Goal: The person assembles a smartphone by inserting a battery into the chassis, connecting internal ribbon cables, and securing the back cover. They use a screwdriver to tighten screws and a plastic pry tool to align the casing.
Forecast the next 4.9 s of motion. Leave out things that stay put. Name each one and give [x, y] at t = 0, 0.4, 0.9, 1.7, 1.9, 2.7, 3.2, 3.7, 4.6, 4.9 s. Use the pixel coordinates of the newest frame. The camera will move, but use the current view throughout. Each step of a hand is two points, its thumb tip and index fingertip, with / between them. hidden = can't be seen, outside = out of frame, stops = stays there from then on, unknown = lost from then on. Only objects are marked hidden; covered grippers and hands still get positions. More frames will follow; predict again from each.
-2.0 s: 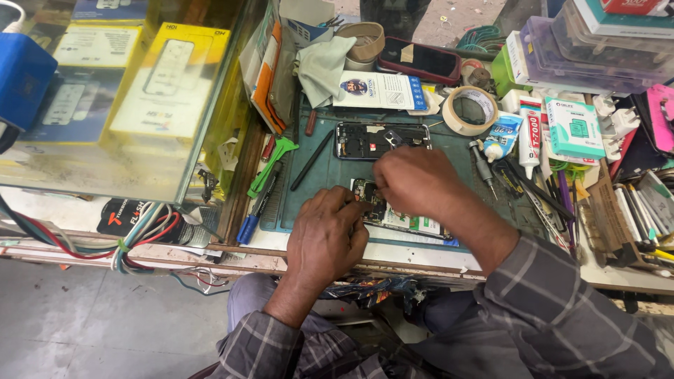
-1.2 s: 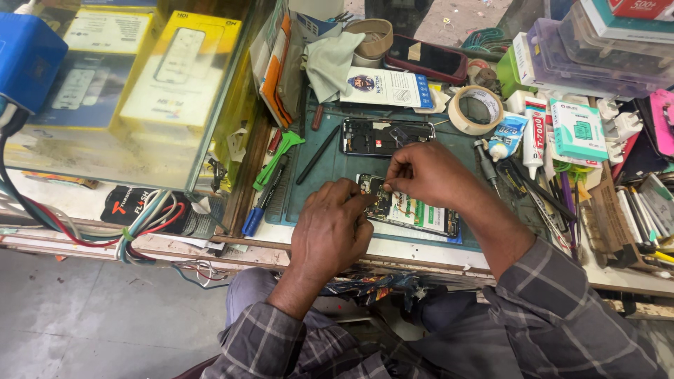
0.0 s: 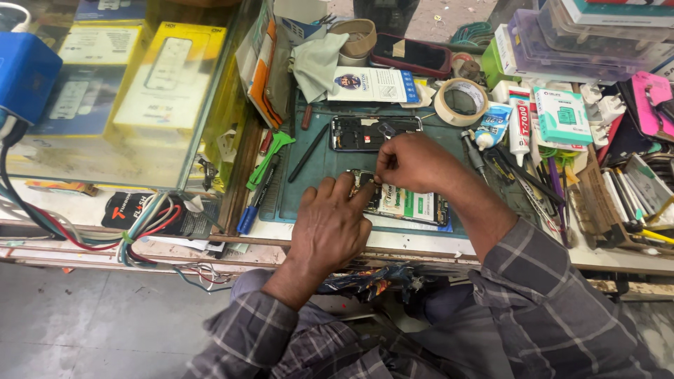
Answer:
left hand: [361, 218]/[368, 184] [361, 220]/[374, 183] [349, 213]/[362, 185] [349, 212]/[355, 185] [348, 212]/[354, 186] [346, 211]/[350, 189] [346, 212]/[352, 187] [349, 213]/[353, 187] [348, 215]/[354, 189] [353, 223]/[364, 196]
right hand: [381, 181]/[385, 175] [381, 183]/[384, 176] [380, 184]/[383, 178] [380, 184]/[384, 179] [375, 185]/[380, 177] [377, 188]/[381, 179] [377, 184]/[377, 178] [373, 187]/[374, 179] [387, 202]/[393, 193] [386, 201]/[388, 192]

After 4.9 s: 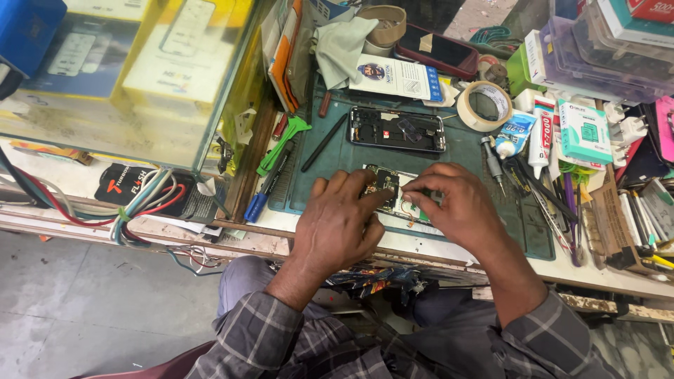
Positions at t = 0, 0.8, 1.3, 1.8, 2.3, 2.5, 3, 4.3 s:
black phone mid-frame: [396, 130] [396, 130] [396, 130] [396, 130] [396, 130] [400, 129] [402, 129] [383, 137]
left hand: [372, 218]/[386, 191] [368, 226]/[385, 197] [370, 227]/[386, 197] [369, 221]/[384, 194] [373, 219]/[386, 192] [375, 212]/[384, 190] [378, 202]/[375, 188] [332, 141]/[335, 131]
right hand: [405, 198]/[408, 188] [405, 198]/[398, 186] [408, 199]/[401, 186] [405, 190]/[399, 185] [407, 193]/[402, 183] [443, 156]/[437, 129] [436, 160]/[429, 104] [459, 154]/[462, 105]

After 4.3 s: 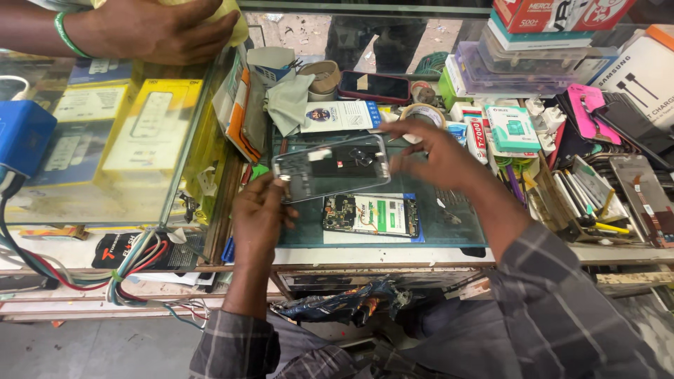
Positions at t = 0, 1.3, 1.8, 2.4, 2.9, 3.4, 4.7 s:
black phone mid-frame: [331, 168] [337, 184] [340, 193] [341, 193] stops
left hand: [281, 180]/[286, 171] [293, 187]/[293, 179] [299, 191]/[299, 183] [299, 192]/[297, 183] [300, 193]/[299, 184] [301, 195]/[295, 184] [302, 202]/[294, 188]
right hand: [390, 170]/[383, 130] [435, 205]/[431, 192] [426, 230]/[427, 211] [428, 228]/[430, 215] [409, 237]/[416, 225] [411, 237]/[411, 227] [406, 236]/[408, 212]

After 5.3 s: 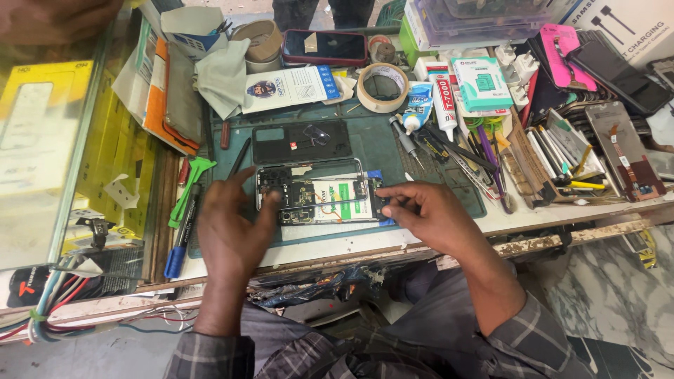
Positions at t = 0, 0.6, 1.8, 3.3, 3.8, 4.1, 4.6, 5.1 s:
black phone mid-frame: [311, 185] [311, 177] [311, 177] [311, 177] [311, 177] [315, 185] [315, 180] [338, 197]
left hand: [275, 196]/[254, 172] [372, 246]/[368, 209] [368, 221]/[376, 207] [368, 223]/[376, 208] [345, 216]/[348, 186] [254, 206]/[252, 180] [263, 204]/[258, 174] [281, 181]/[277, 165]
right hand: [381, 213]/[377, 193] [383, 212]/[384, 198] [382, 217]/[383, 199] [391, 221]/[388, 212] [391, 223]/[390, 211] [381, 207]/[379, 195] [374, 188]/[376, 183] [403, 163]/[401, 157]

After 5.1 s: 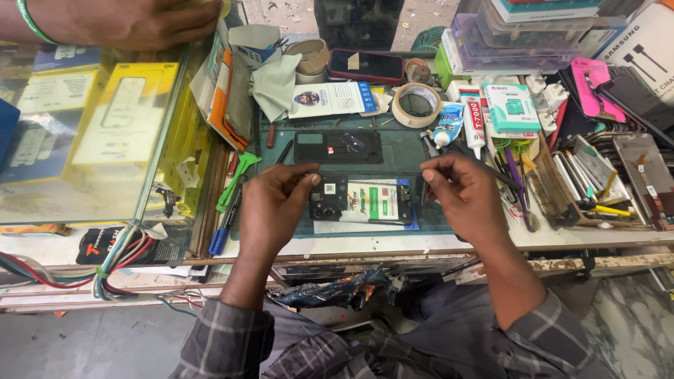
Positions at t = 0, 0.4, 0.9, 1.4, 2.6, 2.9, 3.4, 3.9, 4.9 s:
left hand: [314, 179]/[311, 166] [317, 178]/[314, 172] [319, 183]/[314, 178] [333, 210]/[324, 176] [330, 229]/[332, 177] [332, 226]/[332, 177] [330, 216]/[332, 173] [333, 204]/[338, 161] [332, 201]/[338, 163]
right hand: [424, 174]/[422, 169] [407, 180]/[405, 180] [404, 186]/[403, 180] [397, 233]/[386, 179] [404, 229]/[390, 184] [399, 230]/[390, 182] [397, 232]/[389, 180] [398, 230]/[392, 180] [390, 210]/[383, 185]

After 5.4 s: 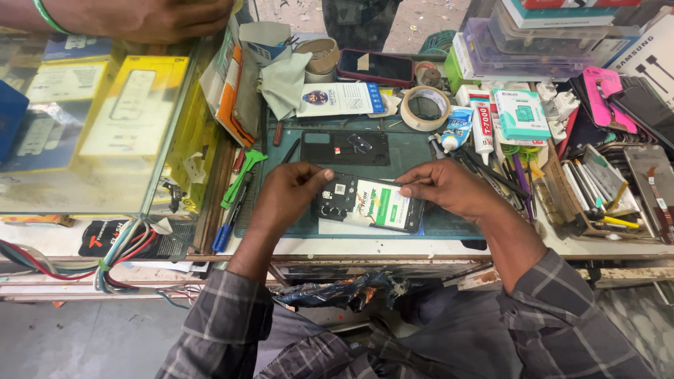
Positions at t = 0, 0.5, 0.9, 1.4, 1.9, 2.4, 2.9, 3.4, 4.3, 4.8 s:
opened smartphone with green-white battery: [371, 204] [370, 204] [382, 188] [378, 188] [377, 192] [376, 195] [363, 193] stops
black phone mid-frame: [371, 204] [370, 204] [382, 188] [378, 189] [377, 191] [376, 188] [363, 185] stops
left hand: [334, 178]/[327, 181] [332, 172]/[325, 184] [344, 216]/[351, 172] [337, 192]/[339, 176] [336, 196]/[337, 184] [342, 192]/[349, 180] [343, 188]/[351, 179] [348, 185]/[354, 173] stops
right hand: [404, 192]/[396, 185] [402, 190]/[393, 186] [411, 177]/[399, 172] [421, 167]/[394, 183] [398, 206]/[388, 185] [390, 204]/[383, 186] [373, 193]/[368, 177] [374, 194]/[370, 173] [375, 196]/[376, 174] [375, 198]/[375, 170]

